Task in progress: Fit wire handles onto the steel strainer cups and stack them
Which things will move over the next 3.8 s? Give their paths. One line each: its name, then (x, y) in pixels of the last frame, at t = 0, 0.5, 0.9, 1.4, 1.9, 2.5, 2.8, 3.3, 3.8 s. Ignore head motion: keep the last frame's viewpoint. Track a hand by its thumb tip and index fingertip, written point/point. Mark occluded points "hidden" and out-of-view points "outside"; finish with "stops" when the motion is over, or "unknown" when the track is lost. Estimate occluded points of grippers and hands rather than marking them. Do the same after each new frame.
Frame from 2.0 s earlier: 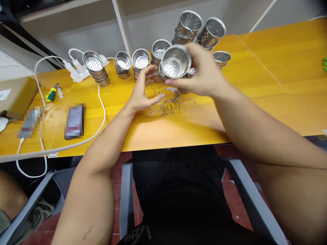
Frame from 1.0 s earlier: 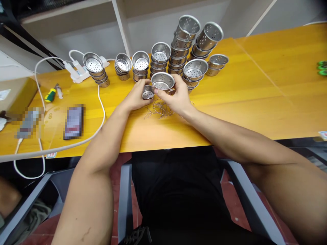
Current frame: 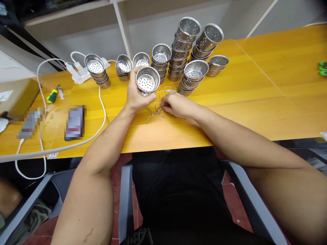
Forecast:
perforated steel strainer cup: (148, 80) (146, 82) (147, 73) (147, 78) (154, 81) (155, 86) (154, 85) (156, 84) (152, 84)
curved wire handle: hidden (162, 98) (163, 91) (169, 83) (169, 73) (168, 74) (167, 79) (168, 80) (164, 79)
left hand: (158, 92)/(144, 65) (157, 90)/(148, 69) (156, 86)/(150, 65) (157, 92)/(142, 68) (162, 99)/(148, 68) (163, 102)/(154, 73) (163, 102)/(153, 71) (158, 101)/(152, 72) (159, 100)/(150, 72)
right hand: (165, 107)/(163, 110) (159, 101)/(159, 101) (159, 95)/(164, 92) (165, 83)/(168, 83) (174, 77)/(169, 73) (175, 74)/(169, 74) (167, 81)/(163, 84) (170, 80)/(168, 82) (166, 84)/(165, 84)

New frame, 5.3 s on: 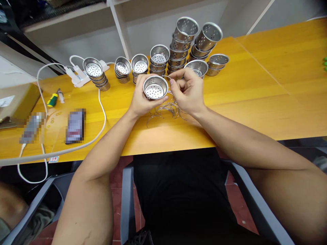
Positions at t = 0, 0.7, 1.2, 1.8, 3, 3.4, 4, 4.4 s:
curved wire handle: (167, 77) (167, 81) (167, 81) (164, 82) (161, 85) (163, 86) hidden hidden
left hand: (162, 103)/(154, 76) (163, 104)/(152, 75) (160, 105)/(154, 75) (166, 110)/(158, 80) (162, 104)/(157, 81) (163, 105)/(158, 83) (159, 101)/(152, 78) (156, 100)/(151, 75)
right hand: (169, 81)/(168, 81) (166, 82)/(169, 83) (163, 84)/(168, 85) (158, 83)/(165, 86) (160, 98)/(166, 89) (161, 101)/(165, 92) (158, 99)/(157, 83) (157, 103)/(154, 90)

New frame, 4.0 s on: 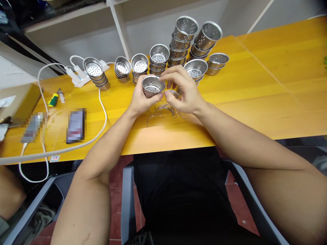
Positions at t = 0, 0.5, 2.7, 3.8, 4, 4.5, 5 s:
perforated steel strainer cup: (153, 86) (150, 85) (199, 97) (194, 99) stops
perforated steel strainer cup: (218, 61) (218, 61) (218, 61) (209, 39) (205, 31) (154, 83) (156, 83)
perforated steel strainer cup: (214, 71) (214, 71) (214, 71) (191, 54) (183, 49) (147, 90) (130, 82)
left hand: (159, 101)/(152, 78) (156, 99)/(151, 75) (161, 100)/(157, 77) (154, 93)/(148, 70) (154, 93)/(145, 67) (160, 99)/(153, 74) (141, 85)/(128, 75)
right hand: (157, 98)/(157, 83) (157, 103)/(154, 89) (193, 102)/(198, 89) unknown

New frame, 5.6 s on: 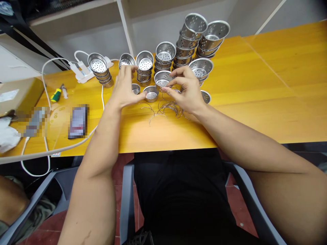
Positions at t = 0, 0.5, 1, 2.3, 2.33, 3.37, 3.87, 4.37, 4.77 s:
perforated steel strainer cup: (163, 80) (155, 81) (155, 80) (151, 81) (151, 81) (157, 83) (160, 84) (165, 87) (161, 85)
curved wire handle: hidden hidden hidden (165, 81) (165, 81) (174, 84) (172, 87) (173, 87) (169, 85)
left hand: (145, 95)/(137, 72) (162, 93)/(154, 71) (161, 92)/(151, 71) stops
right hand: (160, 88)/(161, 87) (161, 88)/(160, 77) (173, 103)/(171, 107) (169, 80)/(165, 77) (169, 80)/(165, 77) (174, 70)/(174, 73) (165, 80)/(170, 81) (162, 80)/(171, 82) (168, 85)/(170, 84)

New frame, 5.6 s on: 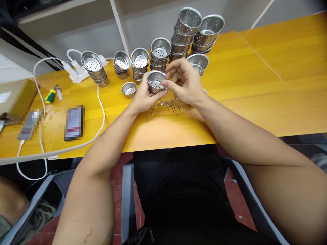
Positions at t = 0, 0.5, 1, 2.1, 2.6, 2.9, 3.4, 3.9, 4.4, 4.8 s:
perforated steel strainer cup: (156, 82) (153, 79) (155, 79) (198, 55) (200, 57) (201, 57) (197, 57) stops
pile of wire handles: (167, 106) (167, 106) (167, 106) (167, 106) (167, 106) (167, 106) (167, 106) (157, 106) (156, 107) (151, 111)
left hand: (164, 95)/(159, 73) (162, 91)/(155, 70) (163, 91)/(157, 67) (157, 91)/(154, 70) (156, 88)/(152, 70) (155, 88)/(152, 71) (155, 93)/(155, 78) (150, 96)/(154, 80) (149, 97)/(151, 83) (146, 94)/(146, 80)
right hand: (158, 86)/(164, 77) (156, 89)/(161, 83) (156, 95)/(155, 84) (183, 84)/(191, 42) unknown

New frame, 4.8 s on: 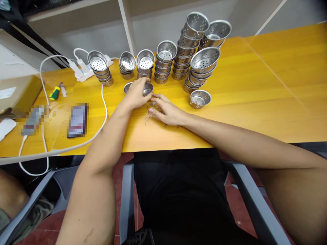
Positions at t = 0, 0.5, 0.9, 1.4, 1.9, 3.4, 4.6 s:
perforated steel strainer cup: (147, 89) (153, 86) (154, 83) (155, 83) (147, 79) (153, 85) (161, 87)
curved wire handle: hidden hidden hidden hidden (158, 99) (171, 84) (169, 80)
left hand: (150, 95)/(151, 81) (160, 99)/(152, 71) (160, 97)/(150, 69) (162, 96)/(154, 73) (157, 85)/(146, 69) (163, 99)/(154, 76) (165, 101)/(161, 78)
right hand: (148, 110)/(147, 100) (165, 98)/(161, 96) (157, 105)/(155, 104) (156, 107)/(154, 108) (159, 102)/(161, 102) (168, 80)/(169, 81) (163, 83)/(163, 82)

